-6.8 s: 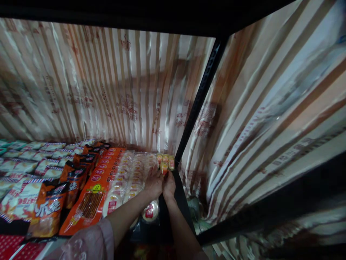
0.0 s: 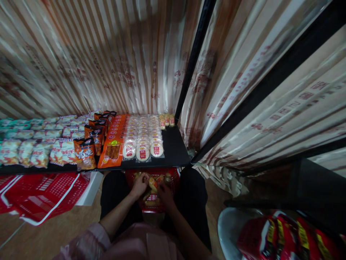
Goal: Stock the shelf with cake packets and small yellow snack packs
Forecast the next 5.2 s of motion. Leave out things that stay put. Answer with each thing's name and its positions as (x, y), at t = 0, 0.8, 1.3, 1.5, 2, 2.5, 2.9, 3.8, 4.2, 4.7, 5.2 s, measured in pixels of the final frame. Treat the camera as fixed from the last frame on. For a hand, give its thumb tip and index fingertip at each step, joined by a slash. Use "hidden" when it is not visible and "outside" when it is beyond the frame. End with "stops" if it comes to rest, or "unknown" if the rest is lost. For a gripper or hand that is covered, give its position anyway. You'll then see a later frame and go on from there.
small yellow snack pack: (153, 184) (160, 176) (168, 169) (171, 164) (175, 148) (176, 140) (176, 134) (172, 123) (170, 122) stops
left hand: (148, 180)/(148, 180) (155, 173)/(158, 173) (167, 167)/(169, 165) (169, 162)/(172, 160) (172, 148)/(177, 146) (173, 140)/(178, 139) (174, 135)/(178, 132) (167, 131)/(170, 130) (167, 133)/(168, 128) (167, 133)/(167, 130) (169, 132)/(172, 130)
right hand: (159, 187)/(156, 186) (161, 184)/(161, 180) (166, 174)/(169, 171) (169, 169)/(171, 165) (174, 155)/(175, 149) (175, 148)/(176, 142) (174, 139)/(177, 135) (171, 127)/(176, 124) (169, 126)/(172, 125) (171, 127)/(169, 124) (173, 129)/(170, 127)

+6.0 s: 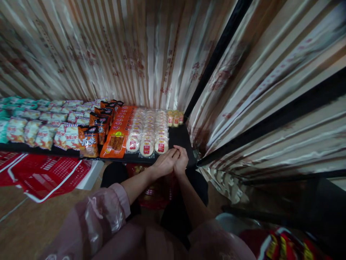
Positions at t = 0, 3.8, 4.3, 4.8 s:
small yellow snack pack: hidden (150, 183) (155, 182) (159, 179)
left hand: (175, 162)/(180, 153) (149, 187)/(151, 181) (153, 185)/(156, 178) (160, 184)/(160, 173)

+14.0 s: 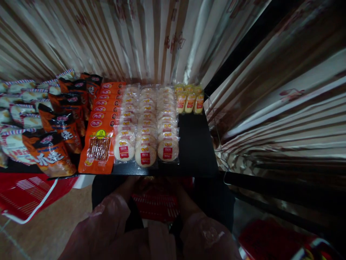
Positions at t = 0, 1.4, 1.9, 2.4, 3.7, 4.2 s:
small yellow snack pack: hidden hidden (156, 192) (161, 196) (170, 197) (179, 199)

